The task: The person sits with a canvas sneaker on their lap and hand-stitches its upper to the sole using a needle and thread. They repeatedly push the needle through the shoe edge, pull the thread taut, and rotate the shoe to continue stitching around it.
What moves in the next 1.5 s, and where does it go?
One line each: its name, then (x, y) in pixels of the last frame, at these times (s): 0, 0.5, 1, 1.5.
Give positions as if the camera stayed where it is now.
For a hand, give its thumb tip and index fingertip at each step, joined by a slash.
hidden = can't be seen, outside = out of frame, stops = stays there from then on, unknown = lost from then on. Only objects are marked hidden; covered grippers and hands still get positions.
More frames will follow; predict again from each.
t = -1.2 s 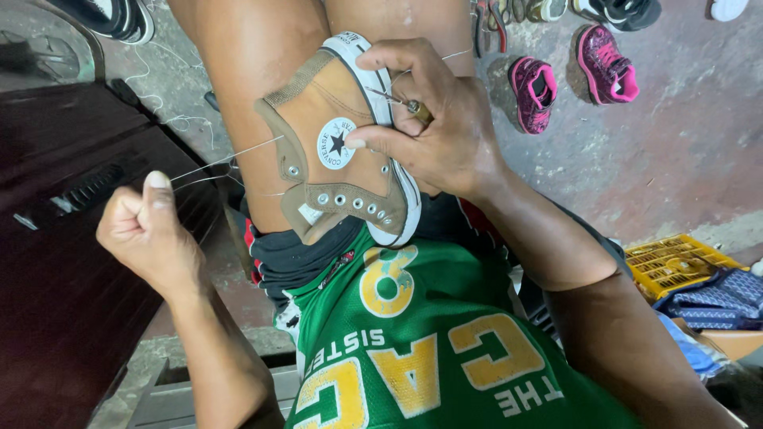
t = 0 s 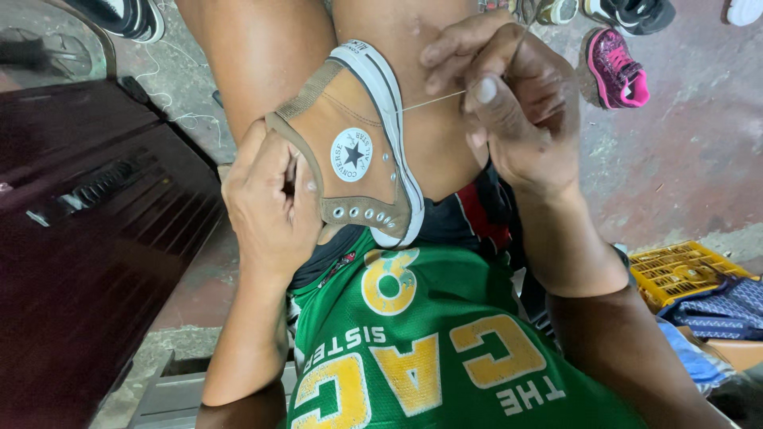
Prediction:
stitching awl with brass-colored handle: hidden (355, 123) (449, 106) (525, 92)
white stitching thread: (432, 101) (424, 45) (437, 73) (448, 95)
left hand: (304, 159)/(300, 161) (305, 156)/(275, 182) (306, 167)/(262, 207) (105, 166)/(101, 157)
right hand: (489, 82)/(480, 97) (310, 102)/(334, 105) (360, 42)/(374, 68) (543, 41)/(530, 35)

